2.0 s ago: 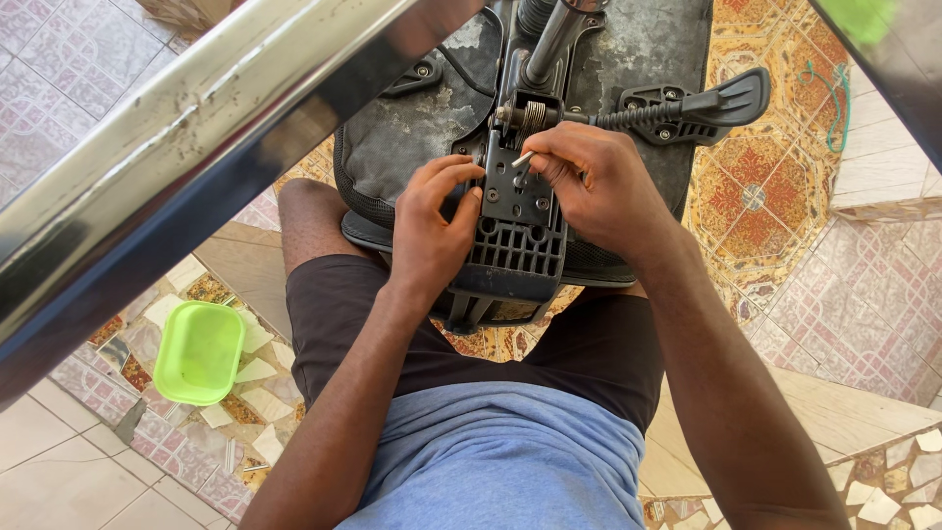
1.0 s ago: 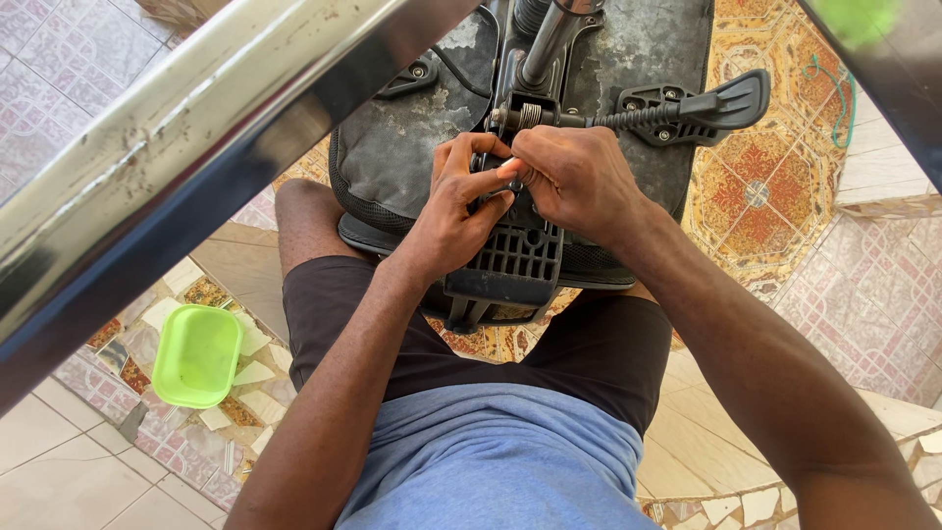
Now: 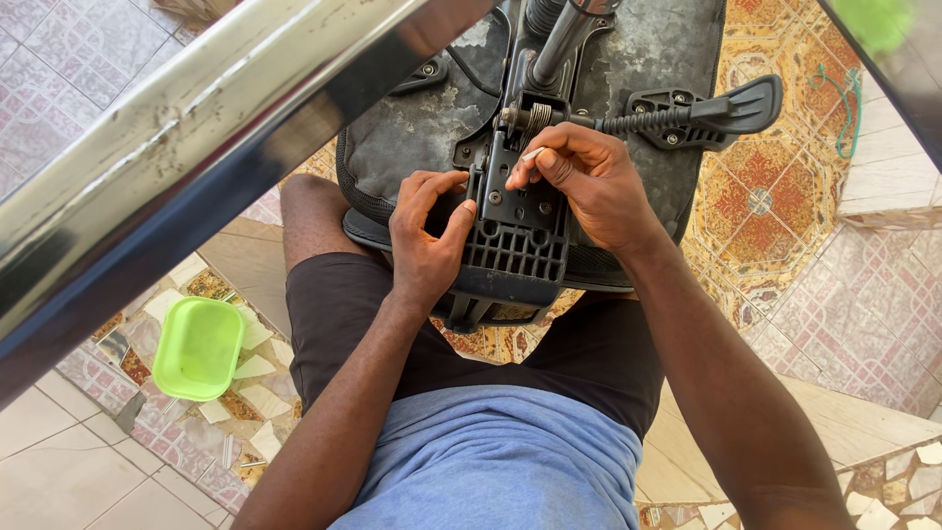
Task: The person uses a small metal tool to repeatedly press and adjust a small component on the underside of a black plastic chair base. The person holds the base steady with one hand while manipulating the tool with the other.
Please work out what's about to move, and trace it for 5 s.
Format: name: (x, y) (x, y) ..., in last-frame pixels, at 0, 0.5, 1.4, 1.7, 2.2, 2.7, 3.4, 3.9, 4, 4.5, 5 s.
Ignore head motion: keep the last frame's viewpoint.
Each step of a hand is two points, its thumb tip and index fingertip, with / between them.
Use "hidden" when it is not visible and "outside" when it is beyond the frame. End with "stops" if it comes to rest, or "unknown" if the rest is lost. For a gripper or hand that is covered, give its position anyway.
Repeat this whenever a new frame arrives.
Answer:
small silver hex key: (531, 155) (500, 185) (493, 197) (494, 194) (489, 197) (500, 193) (504, 188) (504, 188) (504, 188) (501, 191) (494, 197)
left hand: (469, 205)/(464, 179) (478, 207)/(461, 170) (479, 206)/(461, 172) (478, 206)/(460, 171) (471, 203)/(457, 172) (472, 201)/(459, 169) (481, 202)/(466, 170) (495, 185)/(471, 171) (496, 187)/(470, 170) (477, 177)/(472, 166) (463, 179)/(465, 170)
right hand: (536, 152)/(521, 158) (504, 192)/(501, 185) (505, 204)/(498, 192) (503, 197)/(493, 188) (491, 192)/(506, 215) (509, 200)/(511, 209) (526, 189)/(516, 186) (519, 189)/(512, 187) (517, 188)/(510, 186) (504, 192)/(516, 183) (494, 192)/(517, 195)

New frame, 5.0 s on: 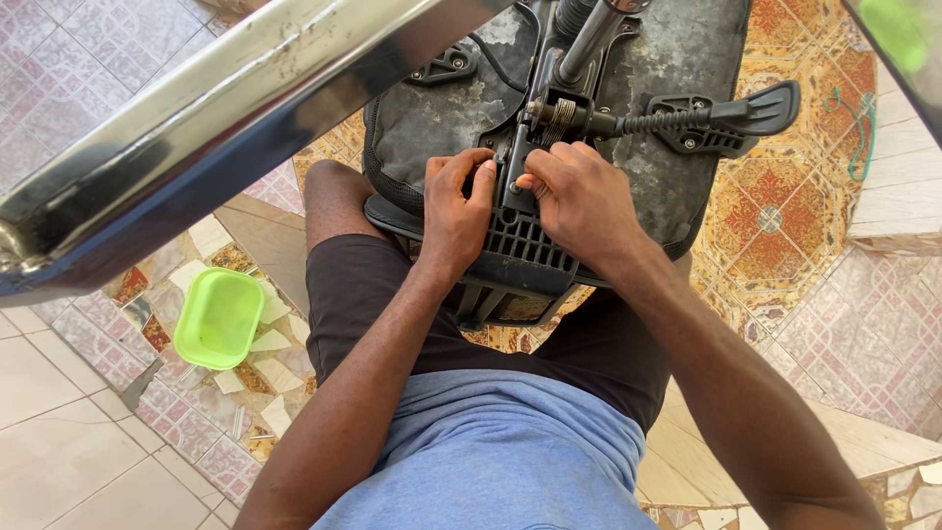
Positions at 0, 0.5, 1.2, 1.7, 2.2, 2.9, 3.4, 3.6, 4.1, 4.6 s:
small silver hex key: (520, 184) (514, 185) (553, 141) (560, 168) (552, 169) stops
left hand: (489, 167)/(491, 159) (487, 164)/(488, 160) (509, 183)/(493, 157) stops
right hand: (520, 178)/(542, 183) (515, 176)/(538, 187) (563, 141)/(558, 155) (566, 168)/(568, 167) (560, 169)/(558, 170) (576, 171)/(556, 158) (576, 166)/(552, 158) (569, 168)/(558, 163) (553, 167)/(553, 163) (554, 169)/(558, 164)

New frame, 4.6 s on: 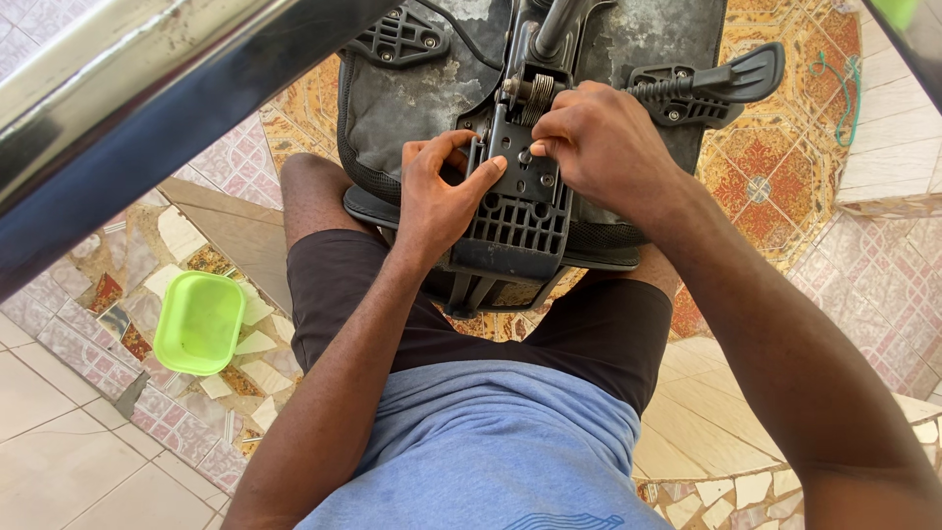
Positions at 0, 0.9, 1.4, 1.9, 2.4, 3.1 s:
small silver hex key: (531, 149) (528, 154) (528, 155) (532, 153) (537, 155) (595, 247)
left hand: (497, 167)/(473, 141) (498, 167)/(471, 141) (498, 167)/(473, 141) (501, 167)/(474, 141) (499, 163)/(473, 140) (536, 165)/(480, 152)
right hand: (536, 149)/(540, 144) (540, 151)/(534, 148) (531, 155)/(536, 148) (547, 153)/(545, 153) (541, 162)/(544, 157) (606, 254)/(592, 252)

